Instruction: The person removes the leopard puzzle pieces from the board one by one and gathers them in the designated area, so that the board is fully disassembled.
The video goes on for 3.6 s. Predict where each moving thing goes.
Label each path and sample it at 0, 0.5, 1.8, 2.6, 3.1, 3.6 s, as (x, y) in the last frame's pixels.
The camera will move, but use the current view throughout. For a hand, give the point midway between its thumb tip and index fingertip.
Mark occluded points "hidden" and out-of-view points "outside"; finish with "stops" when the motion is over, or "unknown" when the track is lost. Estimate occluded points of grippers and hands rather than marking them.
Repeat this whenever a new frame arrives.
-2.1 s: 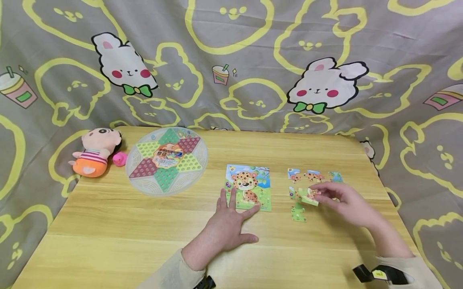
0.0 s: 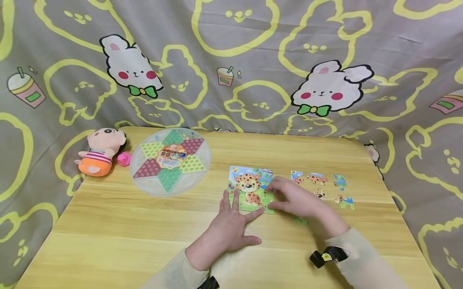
green corner puzzle piece with leopard tail: (265, 204) (266, 203) (264, 199) (310, 197) (340, 209) hidden
right hand: (267, 200) (264, 200) (268, 198) (316, 199) (346, 211) unknown

